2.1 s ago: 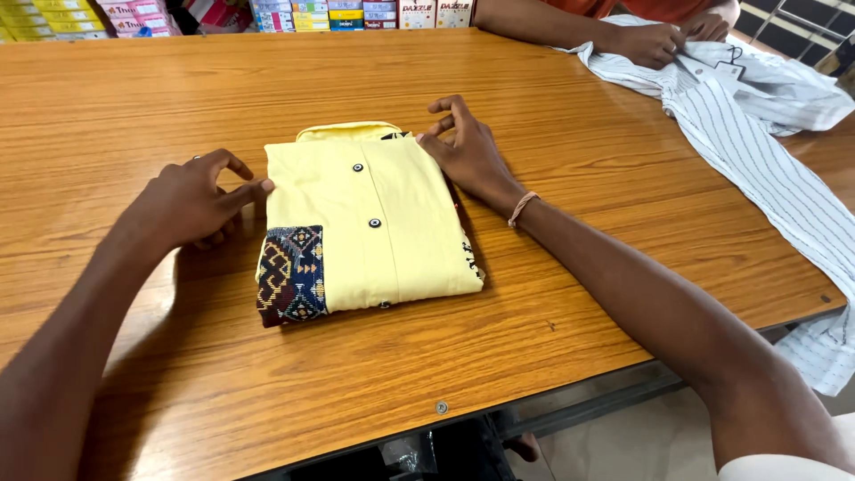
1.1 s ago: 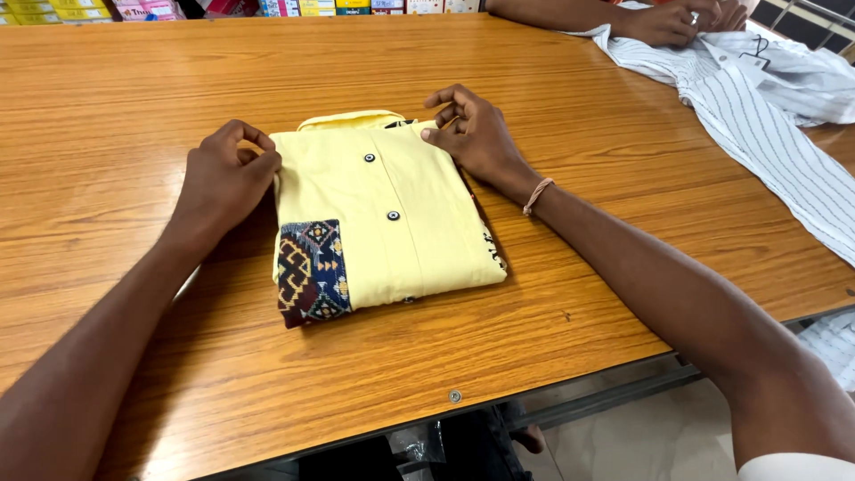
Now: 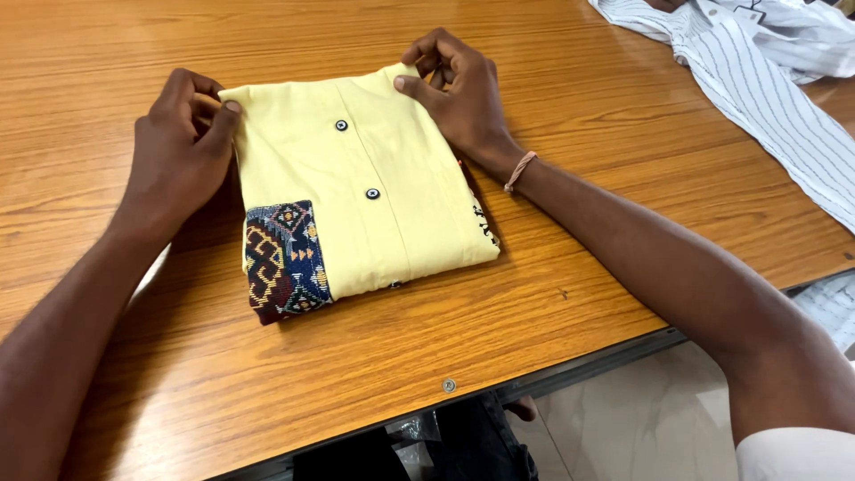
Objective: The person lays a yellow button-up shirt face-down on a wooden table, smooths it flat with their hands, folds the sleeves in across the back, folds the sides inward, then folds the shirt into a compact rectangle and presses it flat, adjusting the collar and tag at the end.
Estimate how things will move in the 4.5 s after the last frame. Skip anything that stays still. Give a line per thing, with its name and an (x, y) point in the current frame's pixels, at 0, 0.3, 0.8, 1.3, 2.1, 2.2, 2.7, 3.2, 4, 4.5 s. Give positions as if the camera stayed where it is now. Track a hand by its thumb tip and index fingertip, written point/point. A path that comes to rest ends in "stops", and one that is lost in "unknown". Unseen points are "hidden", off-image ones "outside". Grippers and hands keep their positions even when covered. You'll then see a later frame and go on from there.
yellow button-up shirt: (361, 194) (361, 190) (357, 186) (354, 183) (366, 184) (370, 182) (368, 181) (367, 176) (536, 71) (432, 205)
left hand: (237, 105)/(222, 96) (246, 123)/(225, 94) (234, 116)/(216, 86) (231, 127)/(216, 91) (337, 162)/(303, 101) (314, 153)/(280, 95) (304, 153)/(271, 99) (306, 153)/(269, 99) (332, 96)/(348, 104) (313, 162)/(283, 109)
right hand: (397, 85)/(408, 69) (402, 89)/(398, 79) (394, 106)/(395, 79) (387, 104)/(398, 66) (388, 105)/(393, 50) (391, 102)/(396, 45) (386, 98)/(436, 128) (381, 115)/(403, 81) outside (413, 105)/(416, 90)

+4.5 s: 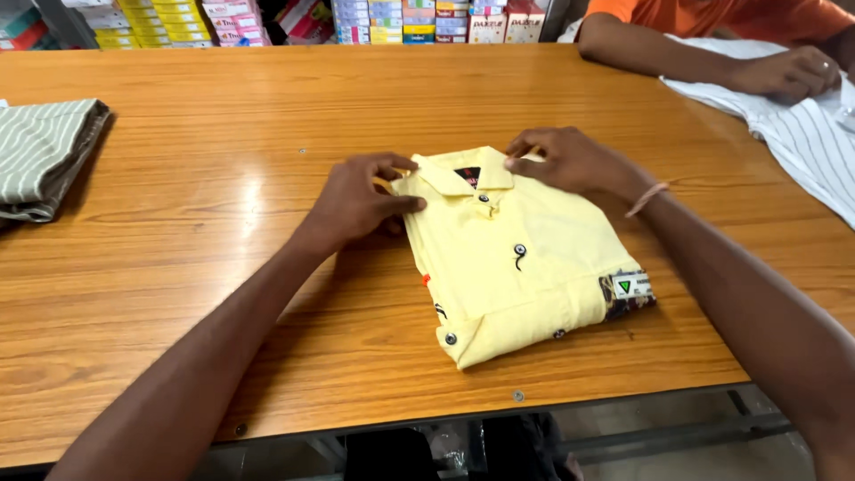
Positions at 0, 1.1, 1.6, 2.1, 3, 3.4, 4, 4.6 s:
yellow button-up shirt: (517, 253) (476, 264) stops
left hand: (427, 205)/(406, 162) (454, 229)/(444, 181) (445, 213)/(436, 187) (445, 205)/(438, 174) (438, 204)/(440, 177) (441, 212)/(449, 203) (435, 211)/(449, 201) (426, 214)/(445, 203)
right hand: (510, 168)/(513, 155) (477, 165)/(481, 156) (460, 206)/(454, 184) (454, 220)/(457, 207) (464, 206)/(455, 192) (461, 205)/(458, 195) stops

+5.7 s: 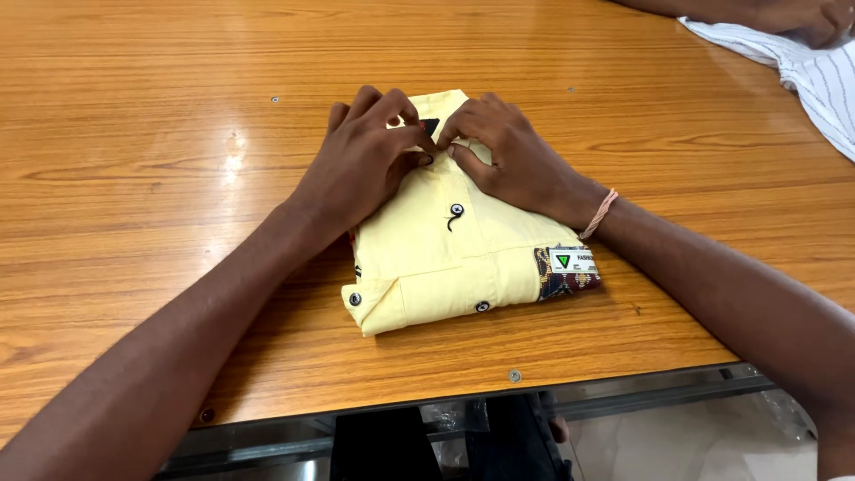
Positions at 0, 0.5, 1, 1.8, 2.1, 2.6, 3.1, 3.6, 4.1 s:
yellow button-up shirt: (462, 216) (463, 217) (458, 217) (455, 223) (454, 222) (450, 223) (446, 216) stops
left hand: (419, 162)/(426, 150) (401, 160)/(412, 152) (411, 163)/(417, 155) (429, 181)/(412, 119) (420, 187)/(405, 119) (420, 187)/(402, 116) (379, 244)/(393, 120) (402, 235)/(408, 139) (444, 201)/(451, 126)
right hand: (449, 156)/(447, 148) (449, 157)/(449, 150) (446, 156)/(447, 149) (438, 160)/(436, 104) (424, 197)/(418, 127) (421, 193)/(443, 111) (440, 156)/(455, 88) (444, 159)/(433, 136) (443, 163)/(432, 139)

